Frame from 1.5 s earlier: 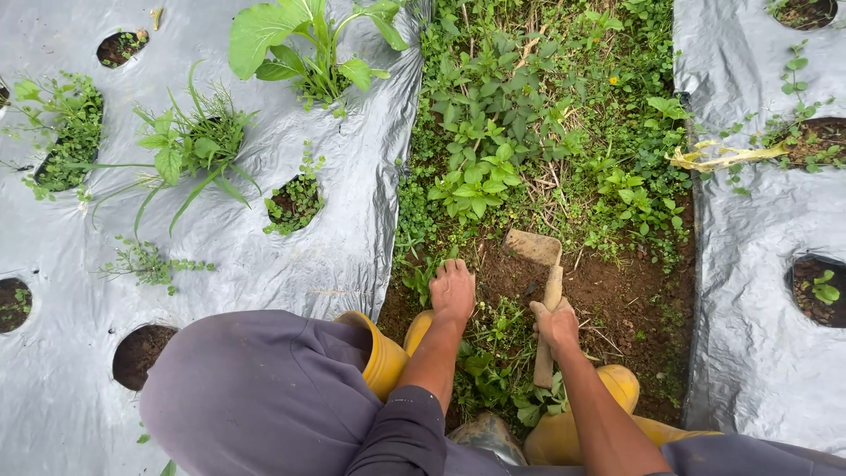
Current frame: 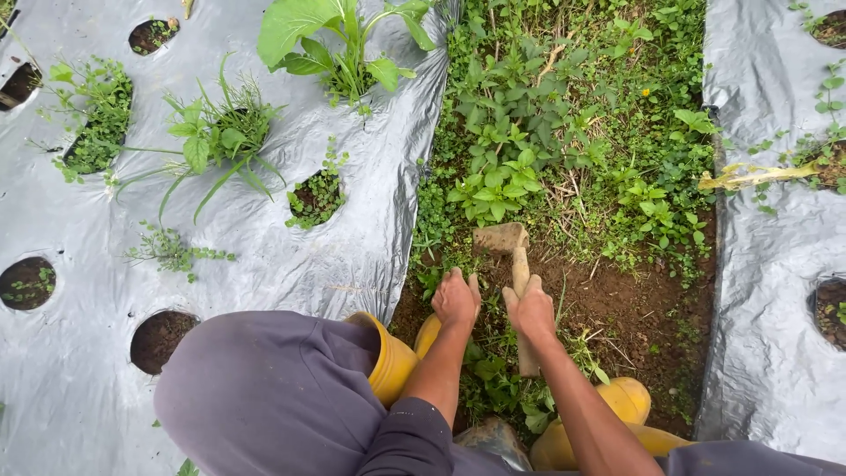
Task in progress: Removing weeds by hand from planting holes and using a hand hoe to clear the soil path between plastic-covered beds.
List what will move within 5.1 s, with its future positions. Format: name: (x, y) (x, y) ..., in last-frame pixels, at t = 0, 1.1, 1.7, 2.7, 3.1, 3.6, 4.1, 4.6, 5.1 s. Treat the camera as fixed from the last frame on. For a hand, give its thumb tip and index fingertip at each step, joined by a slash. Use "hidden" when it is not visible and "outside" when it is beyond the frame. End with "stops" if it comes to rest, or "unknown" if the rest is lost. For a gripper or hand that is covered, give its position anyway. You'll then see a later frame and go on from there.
hand hoe with wooden handle: (520, 271) (524, 264) (514, 272) (511, 269) (516, 260) (501, 278) (525, 259) (505, 272) (510, 261)
left hand: (472, 275)/(458, 276) (464, 278)/(463, 278) (466, 287)/(464, 285) (460, 277)/(455, 277) (460, 278)/(457, 279) (465, 290)/(461, 289) (476, 303)/(465, 297) stops
right hand: (498, 295)/(521, 293) (502, 291)/(524, 285) (500, 295)/(514, 294) (497, 293)/(511, 293) (497, 285)/(511, 286) (492, 305)/(504, 301) (503, 290)/(520, 289) (494, 297)/(506, 296) (490, 287)/(507, 284)

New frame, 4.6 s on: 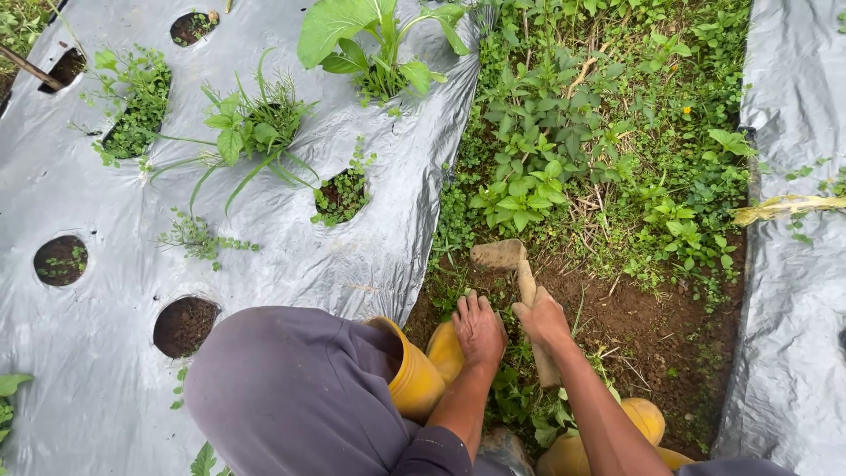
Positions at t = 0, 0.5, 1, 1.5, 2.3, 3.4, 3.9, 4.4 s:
hand hoe with wooden handle: (526, 283) (532, 272) (522, 287) (532, 295) (554, 284) (525, 290) (522, 290) (532, 293)
right hand: (514, 307)/(525, 307) (510, 297)/(528, 295) (512, 311)/(521, 310) (537, 329)/(545, 325) (537, 314)/(557, 295) (515, 323)/(531, 311) (516, 325)/(532, 312) (531, 328)/(543, 316)

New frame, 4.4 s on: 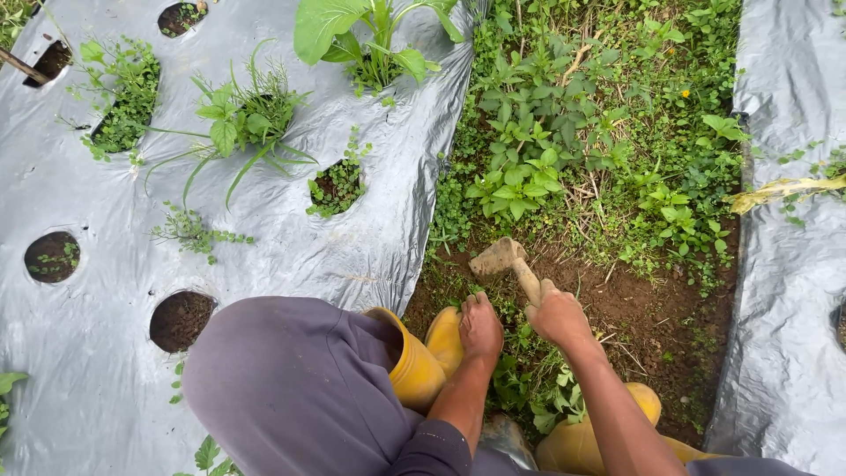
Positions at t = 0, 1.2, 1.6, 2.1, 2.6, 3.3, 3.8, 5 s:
hand hoe with wooden handle: (527, 280) (521, 288) (515, 286) (510, 287) (544, 294) (525, 287) (518, 289) (562, 311)
left hand: (487, 318)/(484, 307) (471, 300)/(462, 298) (471, 298)/(464, 299) (472, 301)/(456, 295) (502, 320)/(500, 317) (490, 302)/(478, 305) (485, 302)/(483, 306) (516, 333)/(513, 313)
right hand: (526, 315)/(539, 303) (512, 318)/(523, 310) (504, 314)/(516, 309) (513, 323)/(527, 297) (555, 331)/(562, 312) (516, 321)/(536, 297) (513, 319)/(530, 297) (559, 345)/(567, 337)

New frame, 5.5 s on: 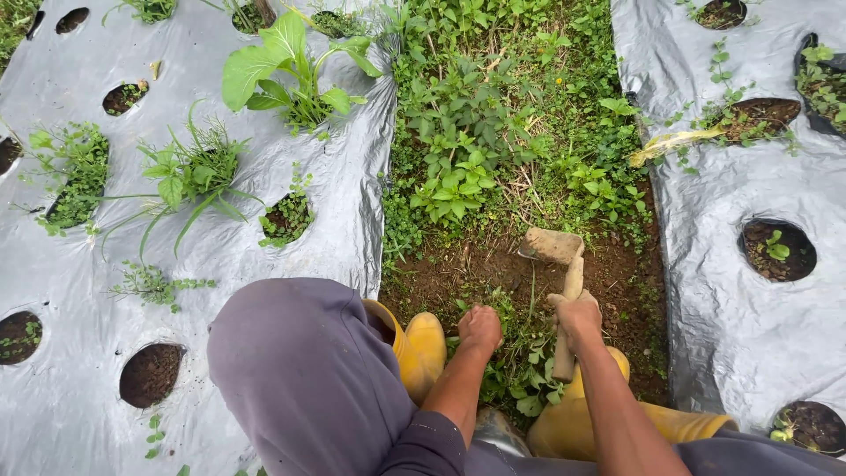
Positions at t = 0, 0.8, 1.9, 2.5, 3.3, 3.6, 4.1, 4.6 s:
hand hoe with wooden handle: (572, 283) (561, 307) (616, 267) (608, 256) (589, 274) (617, 264) (607, 262) (611, 260)
left hand: (496, 333)/(489, 323) (511, 322)/(507, 315) (540, 260)/(541, 244) (550, 261)/(550, 239) (543, 268)/(573, 245) (541, 275)/(559, 248) (548, 264)/(545, 246) (546, 278)/(542, 261)
right hand: (550, 302)/(561, 306) (537, 311)/(547, 321) (589, 279)/(604, 290) (584, 271)/(602, 277) (567, 291)/(588, 298) (589, 275)/(600, 287) (580, 275)/(590, 285) (570, 268)/(588, 283)

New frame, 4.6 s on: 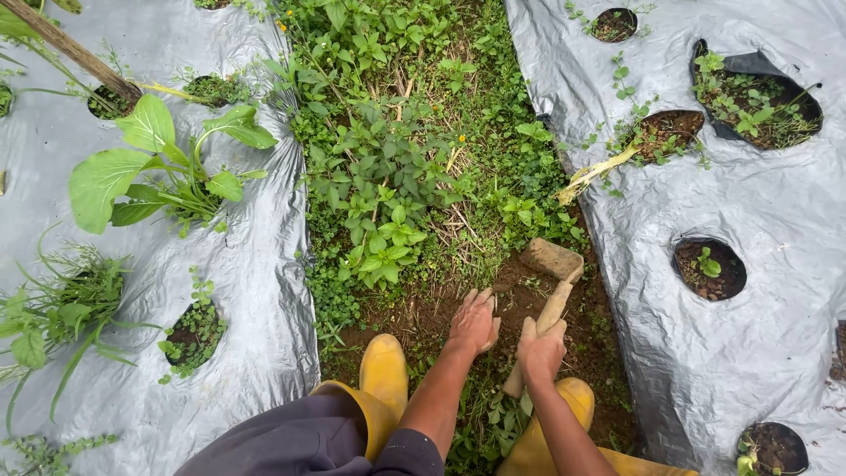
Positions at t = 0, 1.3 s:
hand hoe with wooden handle: (555, 303) (541, 282)
right hand: (517, 320)/(538, 328) (521, 303)/(535, 307)

